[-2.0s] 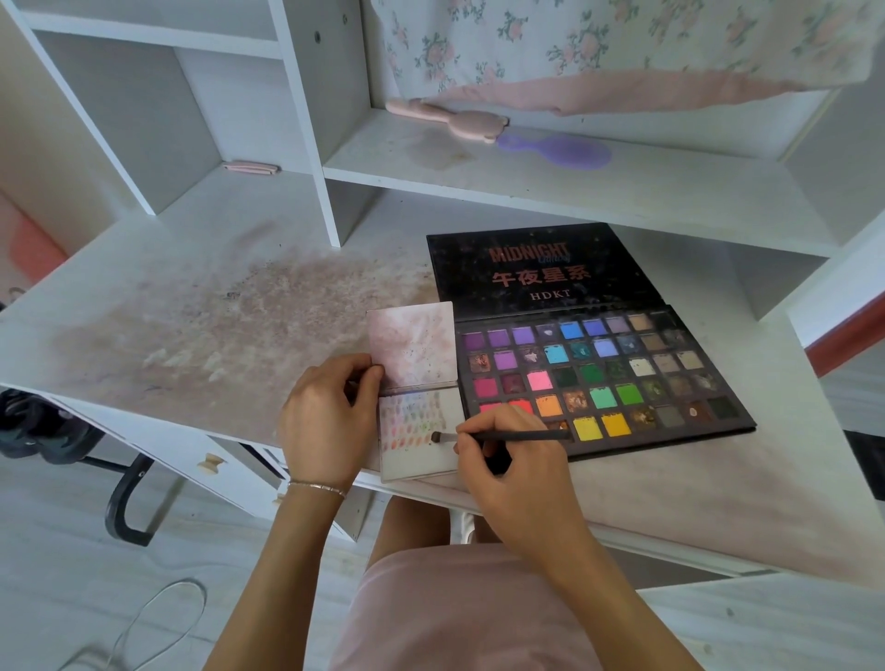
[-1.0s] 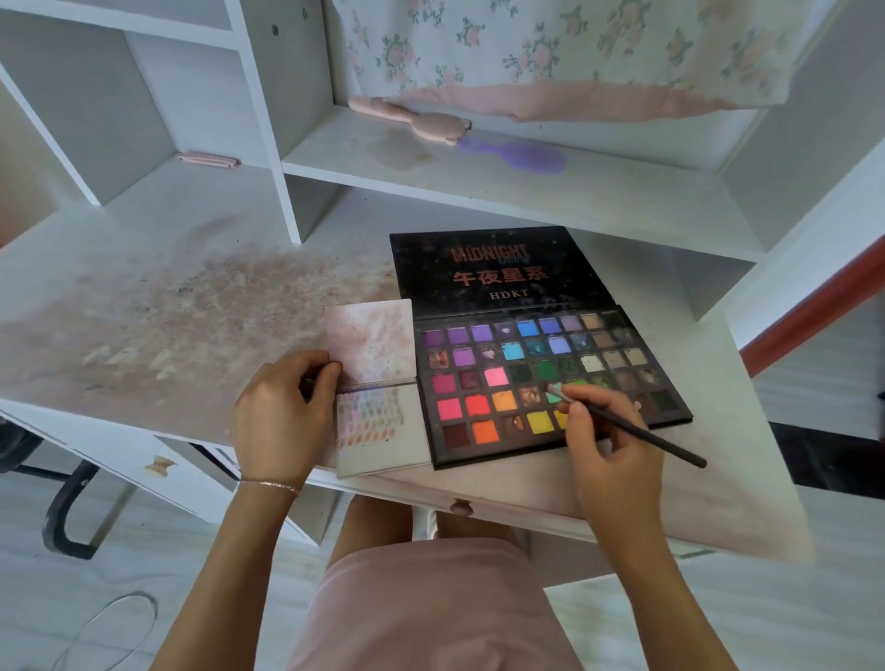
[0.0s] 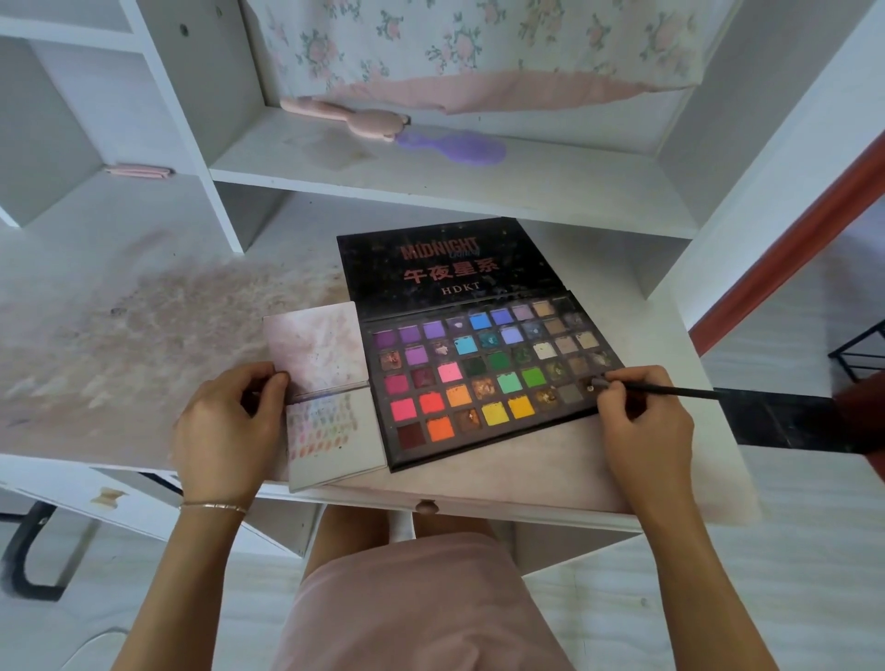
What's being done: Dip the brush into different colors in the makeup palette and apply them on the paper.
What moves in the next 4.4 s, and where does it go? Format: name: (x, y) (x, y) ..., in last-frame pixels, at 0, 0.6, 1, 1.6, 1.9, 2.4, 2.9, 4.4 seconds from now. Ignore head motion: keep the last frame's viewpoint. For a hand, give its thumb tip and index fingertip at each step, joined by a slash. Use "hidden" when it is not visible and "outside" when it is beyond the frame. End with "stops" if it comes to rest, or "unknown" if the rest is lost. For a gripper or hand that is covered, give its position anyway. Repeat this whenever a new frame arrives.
black makeup brush: (655, 389) (654, 390) (612, 410) (420, 424) (416, 425) (414, 427) (413, 427) (529, 413)
right hand: (606, 380)/(604, 375) (603, 381)/(600, 377) (545, 396)/(544, 394) (372, 430)/(368, 433) (371, 430)/(366, 430) (370, 431)/(367, 435) (369, 432)/(368, 431) (473, 405)/(464, 401)

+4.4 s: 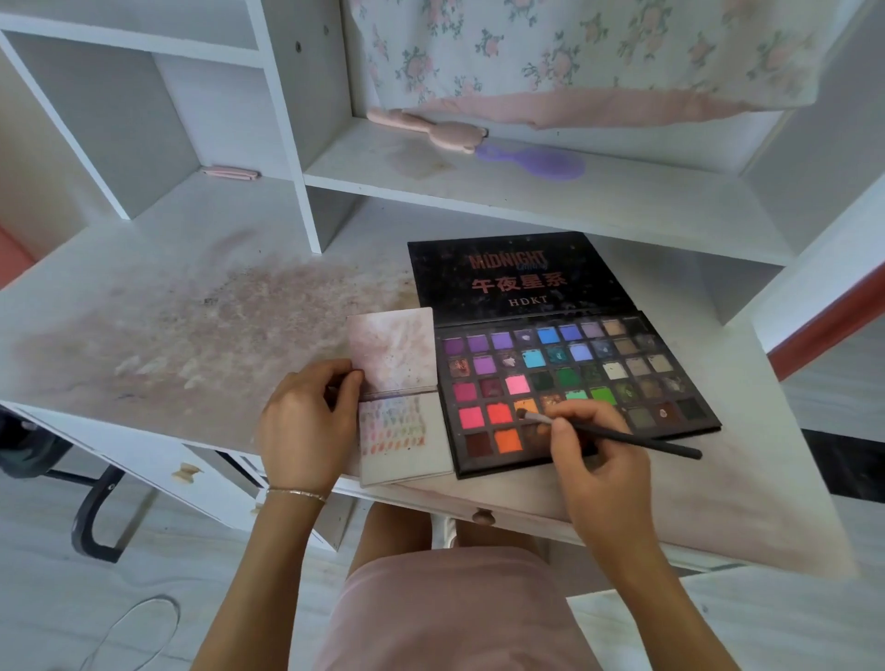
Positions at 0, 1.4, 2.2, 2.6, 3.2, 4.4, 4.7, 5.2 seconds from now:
black makeup brush: (611, 434) (772, 432) (541, 430) (503, 434) (497, 435) (496, 438) (505, 438) (554, 413)
right hand: (550, 421)/(544, 416) (712, 414)/(709, 408) (483, 423)/(480, 430) (456, 432)/(451, 430) (455, 434)/(449, 433) (453, 438)/(447, 439) (457, 439)/(450, 441) (496, 408)/(483, 404)

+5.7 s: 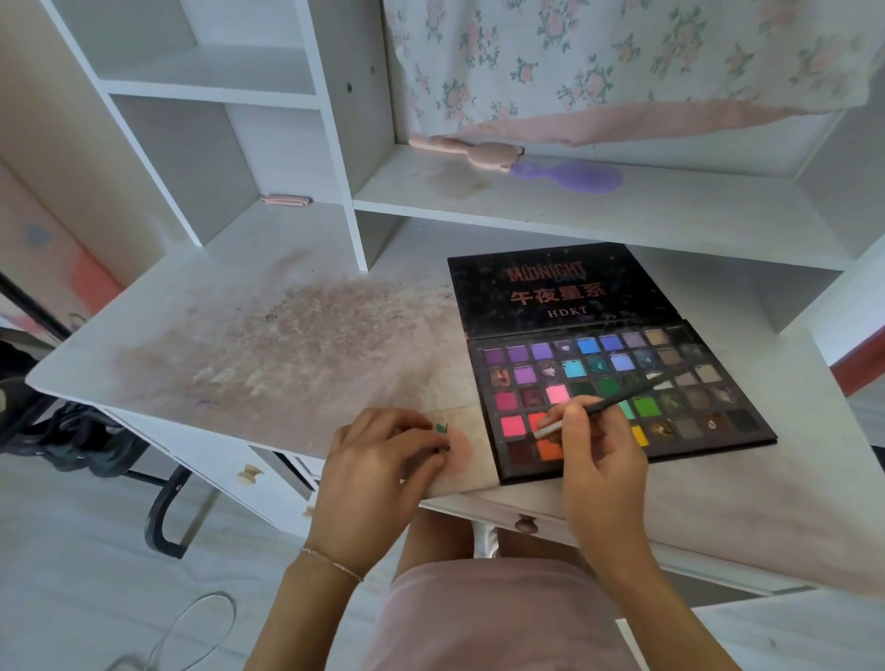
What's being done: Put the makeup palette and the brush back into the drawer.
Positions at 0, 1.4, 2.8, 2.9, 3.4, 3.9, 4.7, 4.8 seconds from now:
black makeup brush: (613, 400) (374, 338) stops
small paper swatch booklet: (451, 448) (345, 326) (345, 300) stops
black Midnight eyeshadow palette: (592, 353) (592, 353) (568, 453) (565, 454) (560, 439) (554, 385) (545, 419) (543, 416)
left hand: (443, 451)/(445, 445) (326, 320)/(330, 305) (454, 366)/(424, 325) (448, 363)/(423, 323) (437, 343)/(426, 304) (394, 261)/(428, 277) (493, 463)/(496, 406) (486, 453)/(487, 400)
right hand: (567, 397)/(553, 408) (412, 353)/(404, 320) (653, 331)/(662, 319) (657, 332)/(657, 324) (675, 315)/(676, 300) (771, 265)/(704, 260) (521, 498)/(502, 412) (521, 482)/(502, 406)

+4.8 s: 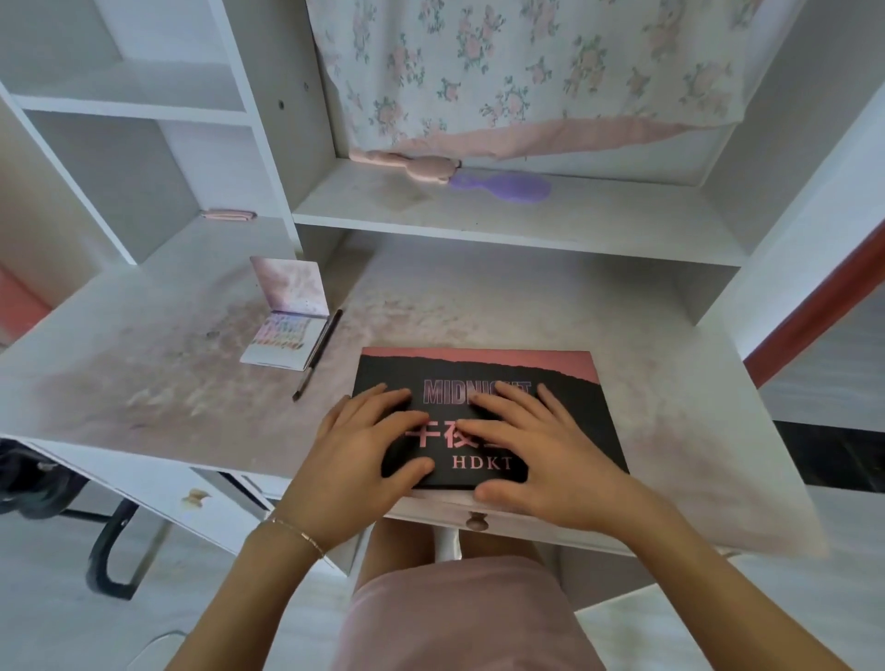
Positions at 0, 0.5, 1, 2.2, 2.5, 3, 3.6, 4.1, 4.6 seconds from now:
black Midnight eyeshadow palette: (484, 415) (511, 323) (510, 327) stops
white desk drawer with knob: (476, 520) (476, 520) (476, 520) (464, 596) (462, 626) (463, 633) outside outside outside
left hand: (431, 455)/(431, 403) (424, 428)/(410, 393) (395, 466)/(394, 442) (470, 602)/(456, 653) (466, 646)/(448, 638) (405, 618)/(393, 586) outside (425, 581)/(435, 550) (434, 341)/(392, 315)
right hand: (465, 480)/(446, 408) (501, 358)/(487, 321) (480, 448)/(474, 396) (493, 454)/(478, 421) (510, 585)/(489, 562) (503, 603)/(505, 576) outside (527, 571)/(504, 566) (565, 338)/(585, 308)

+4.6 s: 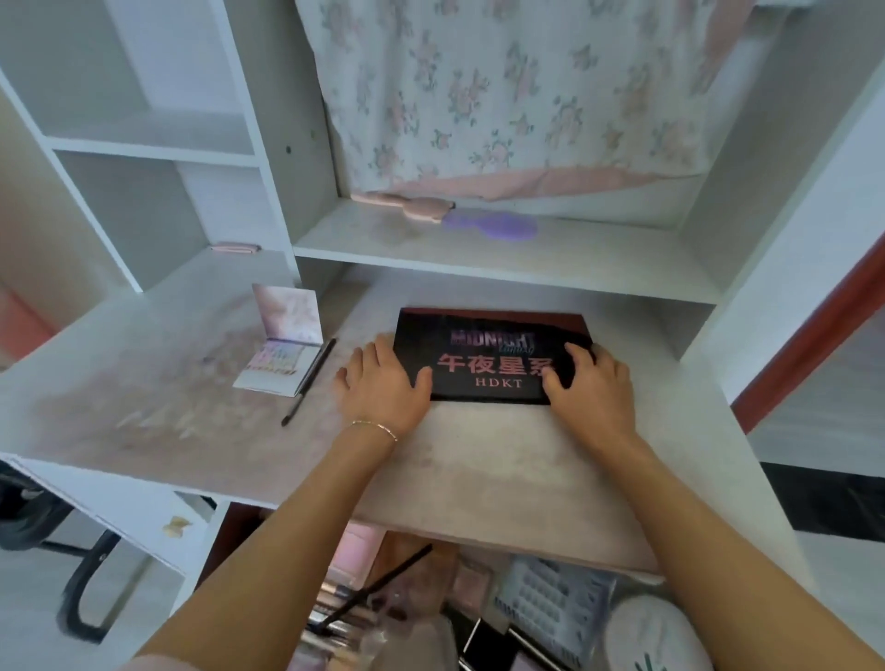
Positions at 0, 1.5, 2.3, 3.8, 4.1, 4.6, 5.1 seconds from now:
black Midnight eyeshadow palette: (494, 357) (435, 524) outside (389, 670) (389, 670) (389, 670) hidden
white desk drawer with knob: (456, 609) (456, 609) (456, 609) outside outside outside (441, 601)
left hand: (423, 365)/(384, 340) (290, 545)/(293, 506) (244, 628)/(261, 588) outside outside (238, 619)/(261, 581) (302, 496)/(295, 455)
right hand: (550, 366)/(570, 338) (531, 477)/(538, 432) (334, 571)/(320, 512) outside outside outside/(351, 669) (408, 573)/(412, 500)

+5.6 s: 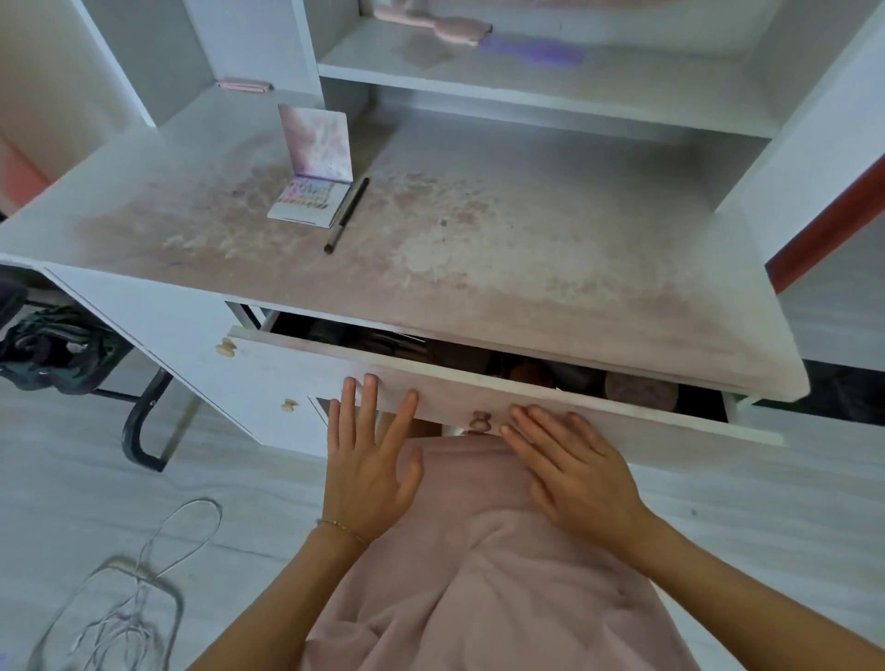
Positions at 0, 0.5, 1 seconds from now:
white desk drawer with knob: (480, 408) (488, 369) (490, 370)
left hand: (412, 440)/(407, 385) (428, 405)/(419, 347) (415, 384)/(419, 347)
right hand: (531, 455)/(503, 413) (540, 401)/(509, 363) (533, 408)/(514, 382)

